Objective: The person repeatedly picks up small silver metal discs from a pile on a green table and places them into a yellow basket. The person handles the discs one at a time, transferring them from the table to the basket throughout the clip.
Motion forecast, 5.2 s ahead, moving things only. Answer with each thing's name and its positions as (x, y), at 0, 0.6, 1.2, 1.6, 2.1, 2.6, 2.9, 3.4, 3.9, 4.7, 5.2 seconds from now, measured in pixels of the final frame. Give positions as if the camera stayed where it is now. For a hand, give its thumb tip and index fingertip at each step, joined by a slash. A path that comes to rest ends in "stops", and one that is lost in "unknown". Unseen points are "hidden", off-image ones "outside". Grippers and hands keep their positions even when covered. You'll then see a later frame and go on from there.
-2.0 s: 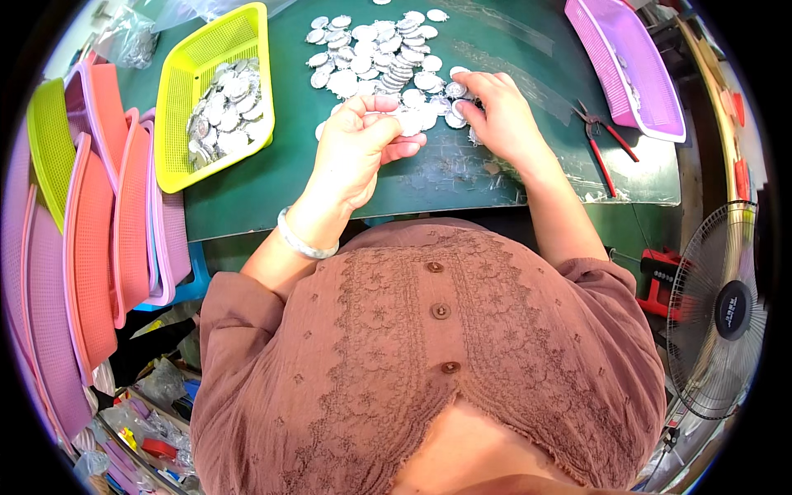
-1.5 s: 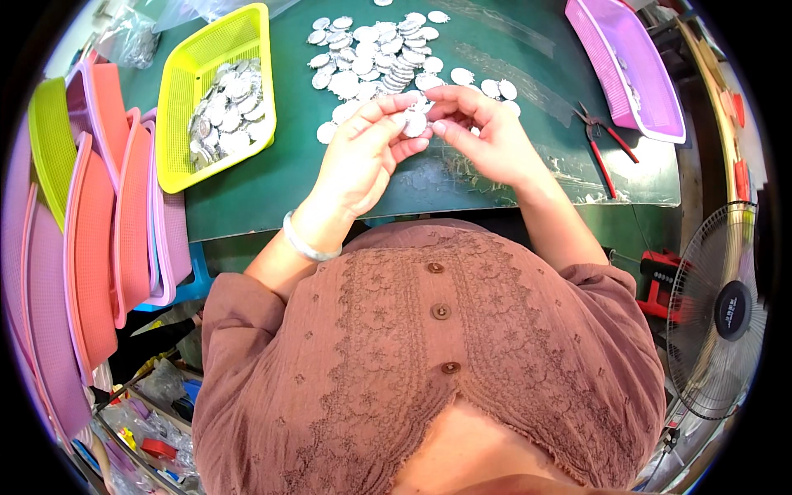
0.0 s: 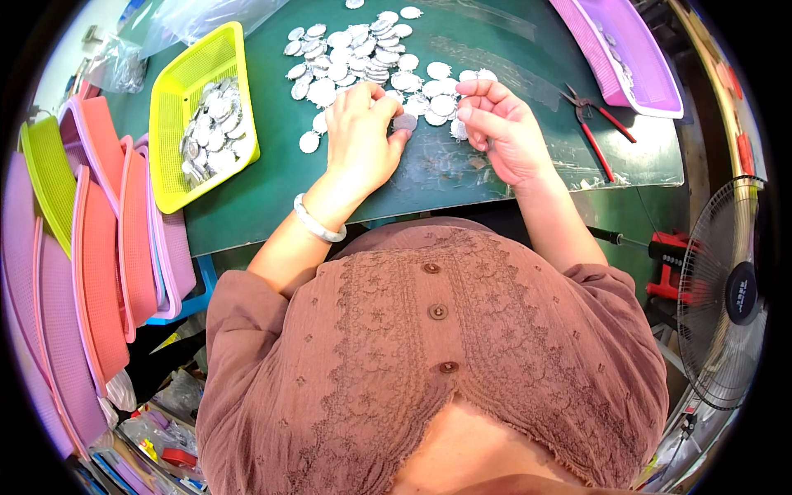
silver metal disc: (465, 109) (406, 117) (408, 127) (399, 133) (393, 143) (393, 156) (403, 155) (396, 151) (394, 149) (373, 152) (379, 163)
silver metal disc: hidden hidden hidden (443, 104) (443, 104) (444, 103) (445, 103) (413, 125) (413, 118) (360, 147) hidden
left hand: (401, 131)/(396, 112) (401, 123)/(401, 108) (393, 118)/(405, 124) (408, 135)/(413, 117) (390, 125)/(403, 124) (397, 126)/(412, 129) (402, 122)/(423, 135) (404, 122)/(408, 119) (397, 125)/(404, 116) (352, 119)/(376, 121) (387, 137)/(396, 131)
right hand: (465, 112)/(461, 92) (429, 119)/(428, 85) (428, 114)/(422, 85) (452, 115)/(445, 81) (454, 112)/(443, 76) (450, 99)/(433, 70) (454, 89)/(444, 59) (437, 125)/(432, 78) (424, 123)/(426, 79) (444, 122)/(432, 83) (446, 120)/(429, 75)

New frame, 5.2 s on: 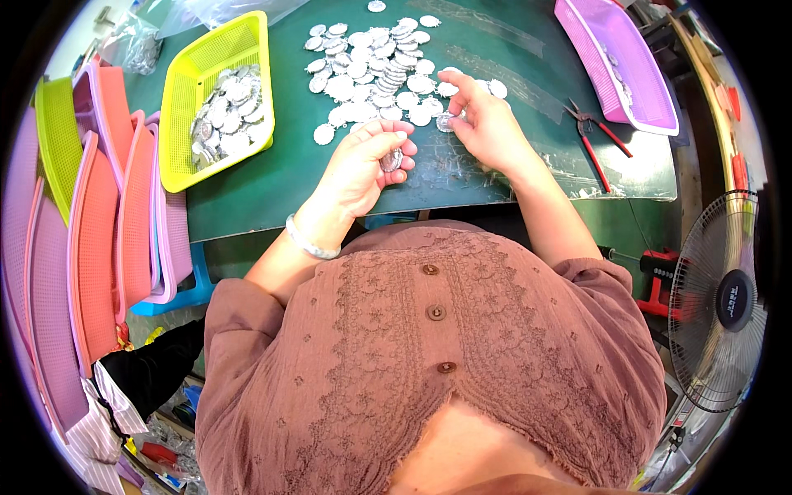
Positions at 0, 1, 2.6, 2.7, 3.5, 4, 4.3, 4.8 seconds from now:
silver metal disc: (445, 121) (417, 126) hidden hidden hidden hidden hidden hidden
silver metal disc: hidden hidden (422, 123) (420, 127) (405, 129) (388, 151) hidden hidden
silver metal disc: hidden hidden hidden hidden (438, 112) (437, 112) (432, 128) (421, 130)
left hand: (402, 134)/(409, 131) (407, 121)/(419, 117) (400, 129)/(403, 127) (406, 126)/(407, 125) (384, 117)/(412, 118) (388, 124)/(397, 128) (403, 135)/(407, 127) (405, 127)/(411, 129)
right hand: (456, 124)/(444, 81) (429, 137)/(428, 89) (426, 114)/(423, 84) (428, 114)/(422, 86) (439, 97)/(436, 74) (445, 120)/(433, 80) (434, 126)/(426, 88) (436, 123)/(428, 94)

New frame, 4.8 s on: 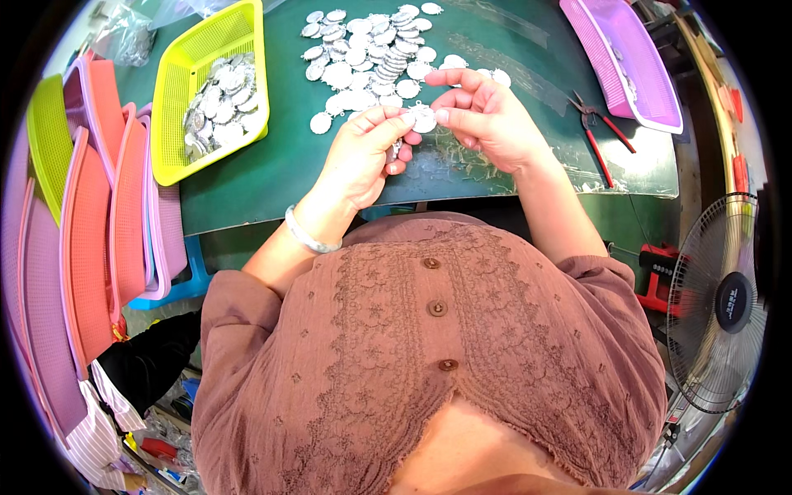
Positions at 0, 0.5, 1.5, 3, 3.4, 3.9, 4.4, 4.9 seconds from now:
silver metal disc: (422, 119) (408, 120) (544, 59) hidden hidden hidden hidden hidden
silver metal disc: hidden hidden (461, 104) (424, 103) (420, 109) (406, 114) (400, 119) (388, 144)
left hand: (406, 116)/(411, 117) (390, 106)/(419, 114) (385, 117)/(407, 125) (405, 110)/(412, 104) (404, 107)/(405, 100) (385, 109)/(412, 101) (382, 107)/(411, 104) (403, 111)/(410, 114)
right hand: (438, 112)/(429, 82) (425, 118)/(420, 83) (550, 55)/(546, 36) (435, 95)/(425, 66) (433, 103)/(428, 69) (457, 91)/(450, 55) (459, 98)/(454, 61) (447, 97)/(435, 68)

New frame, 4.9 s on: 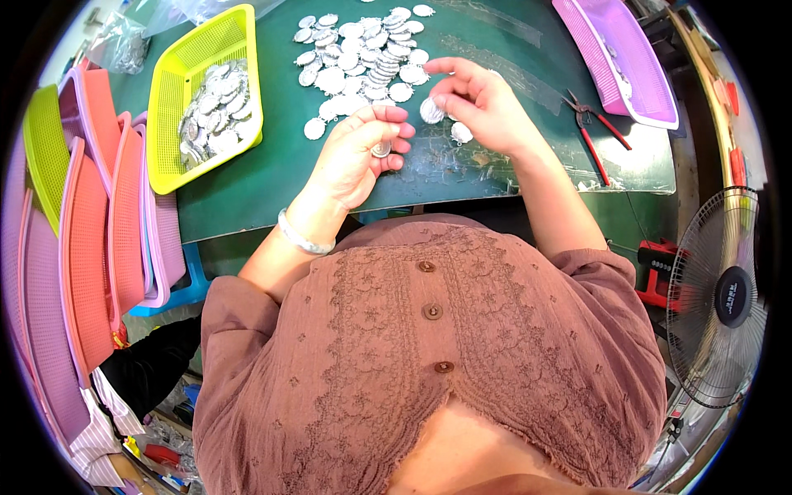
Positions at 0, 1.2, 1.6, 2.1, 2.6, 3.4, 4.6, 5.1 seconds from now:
silver metal disc: (432, 110) (416, 117) (416, 119) (416, 120) (417, 119) (401, 131) (392, 138) hidden
silver metal disc: (462, 131) (462, 131) (462, 131) (462, 131) (462, 131) (462, 131) (456, 125) (435, 128)
left hand: (395, 115)/(403, 118) (403, 125)/(405, 124) (397, 117)/(405, 119) (398, 117)/(406, 121) (400, 119)/(408, 120) (376, 104)/(419, 115) (368, 103)/(418, 124) (402, 128)/(412, 123)
right hand: (440, 100)/(428, 71) (433, 108)/(429, 73) (432, 110)/(426, 74) (431, 107)/(425, 76) (438, 104)/(428, 74) (448, 106)/(437, 71) (461, 120)/(450, 89) (444, 115)/(436, 86)

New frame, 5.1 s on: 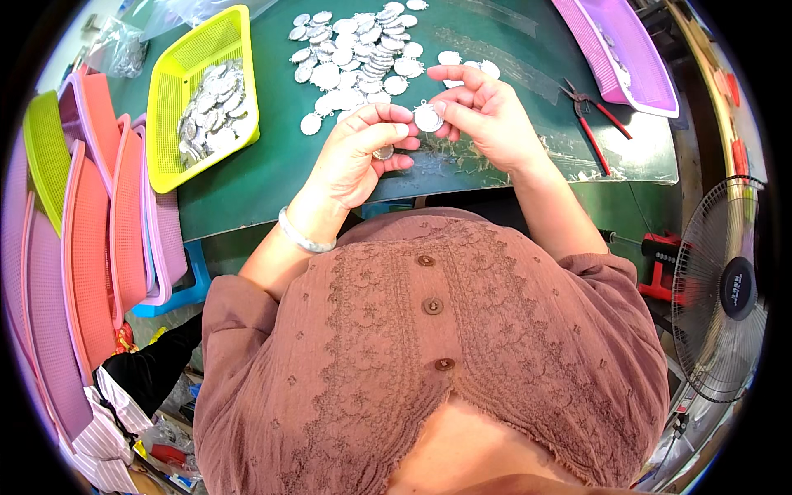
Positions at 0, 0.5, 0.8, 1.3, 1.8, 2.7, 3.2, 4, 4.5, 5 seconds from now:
silver metal disc: (428, 118) (422, 120) (421, 119) (421, 118) (420, 117) (400, 124) (386, 147) hidden hidden hidden
silver metal disc: hidden hidden hidden hidden hidden (448, 104) (448, 104) (418, 122) (413, 115) (411, 120)
left hand: (397, 120)/(407, 115) (398, 115)/(406, 117) (400, 116)/(409, 115) (403, 119)/(409, 115) (397, 121)/(408, 114) (382, 109)/(421, 115) (380, 112)/(409, 121) (405, 123)/(410, 121) (399, 119)/(400, 116) (399, 117)/(415, 111)
right hand: (438, 106)/(429, 77) (438, 104)/(422, 82) (441, 104)/(425, 82) (441, 106)/(428, 80) (440, 106)/(427, 79) (474, 120)/(460, 84) (462, 112)/(450, 79) (441, 120)/(432, 64) (433, 115)/(426, 74) (427, 116)/(421, 77)

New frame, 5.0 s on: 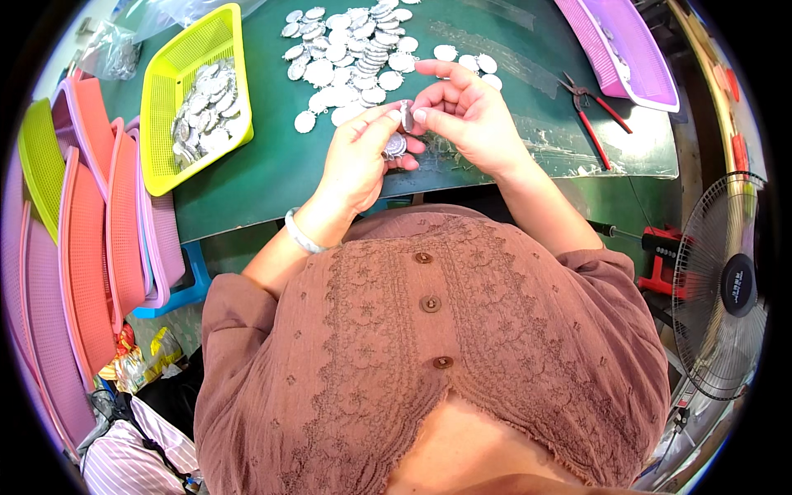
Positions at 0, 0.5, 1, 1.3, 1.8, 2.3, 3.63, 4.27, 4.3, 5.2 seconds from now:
silver metal disc: (407, 116) (390, 115) (389, 144) hidden hidden hidden hidden hidden hidden hidden
silver metal disc: (471, 107) (471, 107) (467, 100) (429, 131) (418, 120) (413, 115) (365, 121) hidden hidden hidden
silver metal disc: (448, 73) (448, 73) (448, 73) (448, 73) hidden hidden (449, 77) (414, 105) (413, 105) (410, 117)
left hand: (395, 114)/(411, 107) (375, 107)/(407, 109) (386, 109)/(409, 118) (413, 119)/(435, 134) (404, 116)/(411, 111) (399, 115)/(411, 109) (356, 99)/(381, 107) (392, 108)/(397, 104) (391, 107)/(395, 104) (397, 115)/(412, 111)
right hand: (423, 112)/(416, 72) (479, 110)/(470, 74) (483, 107)/(463, 78) (448, 124)/(431, 86) (435, 117)/(433, 73) (429, 107)/(428, 73) (459, 83)/(446, 51) (428, 91)/(420, 64) (426, 93)/(417, 67) (410, 119)/(412, 73)

